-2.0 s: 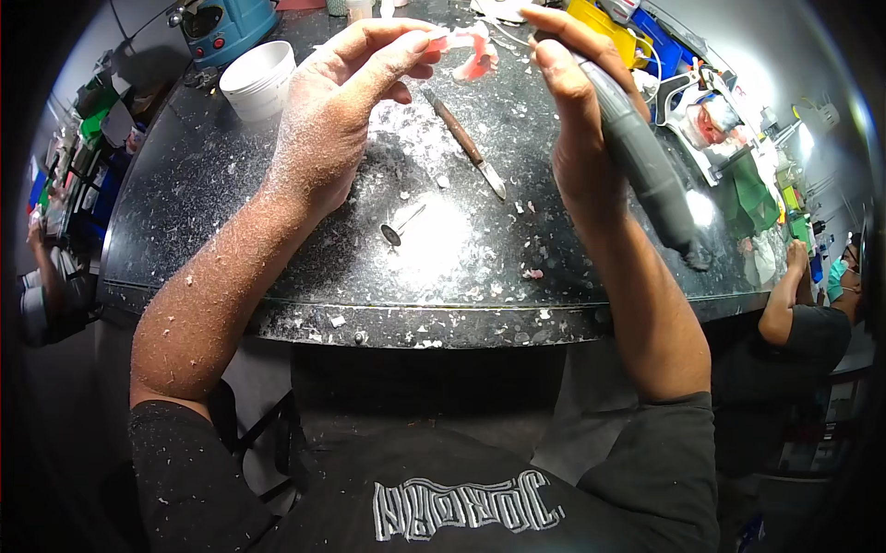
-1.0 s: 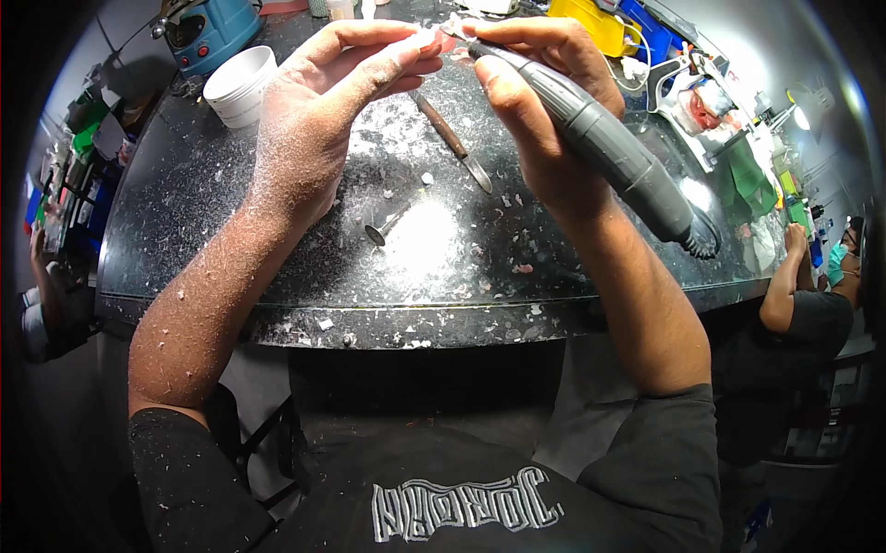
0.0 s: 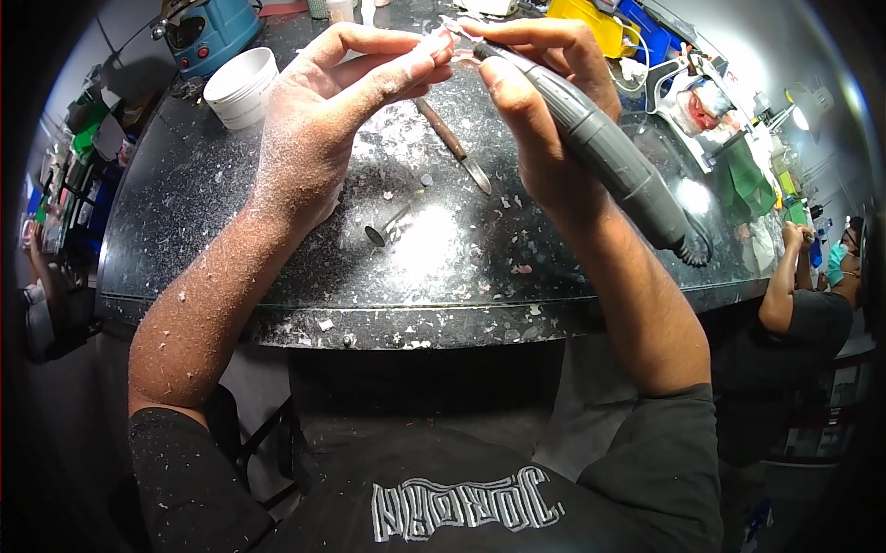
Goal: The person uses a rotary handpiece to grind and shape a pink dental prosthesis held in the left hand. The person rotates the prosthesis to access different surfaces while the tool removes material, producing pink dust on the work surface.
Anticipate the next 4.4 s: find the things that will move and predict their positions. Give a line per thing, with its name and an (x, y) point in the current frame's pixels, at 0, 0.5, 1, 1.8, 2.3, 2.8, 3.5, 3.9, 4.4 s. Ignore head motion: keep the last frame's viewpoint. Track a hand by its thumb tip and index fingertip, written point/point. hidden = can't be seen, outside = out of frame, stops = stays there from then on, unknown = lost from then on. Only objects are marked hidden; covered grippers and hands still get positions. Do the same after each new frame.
pink dental prosthesis: (446, 36) (443, 34) (437, 18) (437, 27) (437, 28) (439, 28) (469, 43) (460, 28) (456, 29)
gray rotary handpiece: (595, 137) (598, 132) (594, 135) (598, 137) (578, 138) (618, 131) (592, 110) (582, 145) (557, 150)
left hand: (419, 62)/(418, 43) (421, 77)/(417, 47) (412, 82)/(416, 47) (390, 77)/(404, 43) (406, 66)/(389, 6) (414, 69)/(392, 9) (421, 82)/(416, 57) (411, 75)/(412, 56) (409, 78)/(413, 55)
right hand: (488, 70)/(491, 29) (494, 70)/(493, 30) (490, 74)/(485, 36) (492, 81)/(486, 49) (465, 94)/(467, 50) (515, 37)/(525, 5) (482, 53)/(504, 16) (468, 89)/(469, 23) (450, 100)/(457, 49)

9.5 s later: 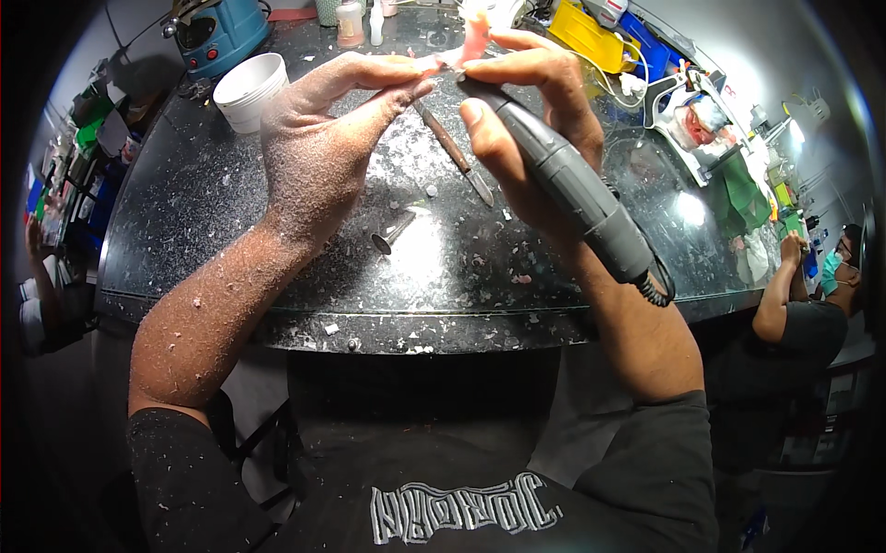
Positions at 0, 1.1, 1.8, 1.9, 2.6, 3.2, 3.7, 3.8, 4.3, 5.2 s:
pink dental prosthesis: (468, 50) (466, 48) (466, 47) (466, 47) (468, 49) (468, 47) (464, 47) (466, 44) (487, 55) (449, 44)
gray rotary handpiece: (563, 171) (556, 177) (555, 176) (554, 178) (555, 176) (555, 181) (550, 182) (571, 176) (616, 147) (560, 174)
left hand: (416, 96)/(424, 75) (421, 96)/(426, 75) (423, 94)/(427, 73) (422, 96)/(427, 74) (418, 97)/(422, 76) (422, 98)/(430, 77) (419, 96)/(427, 76) (418, 94)/(424, 73) (421, 95)/(421, 69) (406, 69)/(400, 65)
right hand: (467, 115)/(479, 70) (460, 121)/(465, 76) (463, 119)/(466, 77) (460, 122)/(464, 77) (460, 124)/(466, 80) (451, 128)/(464, 76) (453, 128)/(460, 80) (466, 121)/(486, 69) (514, 63)/(549, 17) (462, 112)/(483, 63)

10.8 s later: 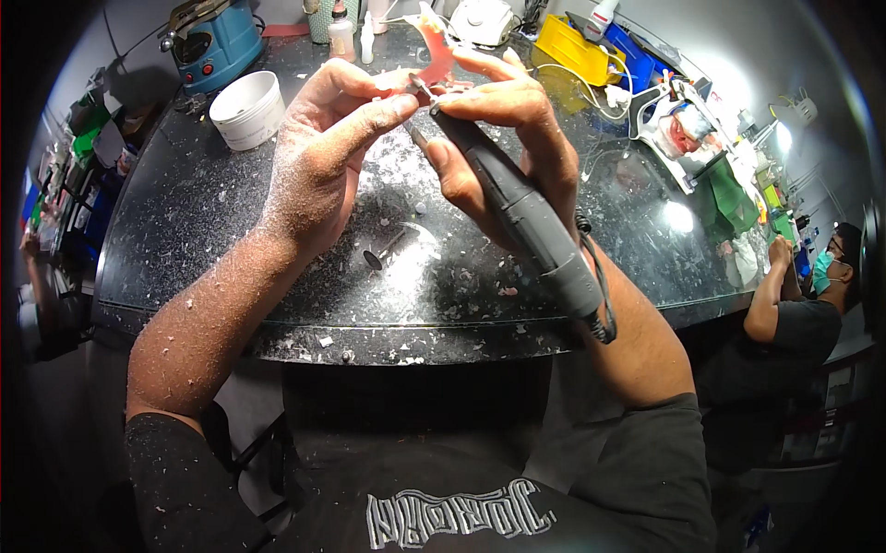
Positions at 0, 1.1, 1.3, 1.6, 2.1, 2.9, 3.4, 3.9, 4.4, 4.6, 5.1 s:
left hand: (392, 105)/(381, 92) (398, 107)/(383, 95) (397, 111)/(383, 96) (398, 111)/(386, 95) (401, 112)/(387, 98) (390, 100)/(386, 91) (386, 94)/(392, 96) (383, 89)/(397, 91) (387, 87)/(399, 88) (384, 87)/(395, 87) (384, 92)/(391, 90)

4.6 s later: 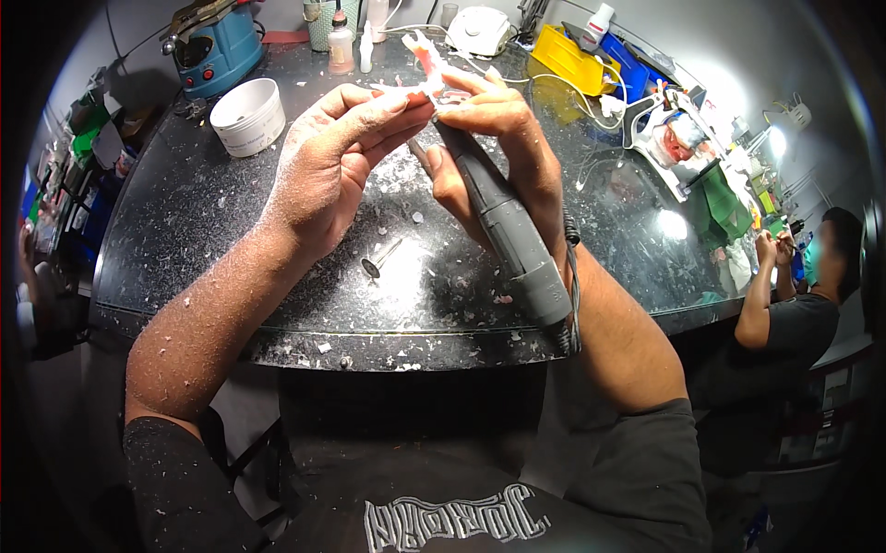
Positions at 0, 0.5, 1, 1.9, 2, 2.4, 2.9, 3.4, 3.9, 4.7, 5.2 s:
gray rotary handpiece: (504, 216) (503, 214) (501, 216) (504, 216) (505, 219) (515, 210) (530, 209) (528, 209) (526, 209) (515, 211) (524, 210)
left hand: (383, 99)/(394, 99) (383, 103)/(389, 102) (386, 104)/(394, 102) (389, 110)/(386, 100) (391, 110)/(387, 100) (395, 112)/(386, 99) (401, 118)/(390, 105) (403, 121)/(396, 107) (405, 122)/(401, 104) (405, 119)/(401, 107) (408, 114)/(400, 107)
right hand: (439, 155)/(445, 118) (441, 158)/(447, 118) (436, 156)/(443, 115) (438, 158)/(446, 117) (435, 160)/(448, 119) (441, 154)/(454, 112) (447, 153)/(459, 106) (447, 150)/(456, 106) (441, 153)/(451, 109) (444, 153)/(450, 113) (446, 155)/(458, 110)

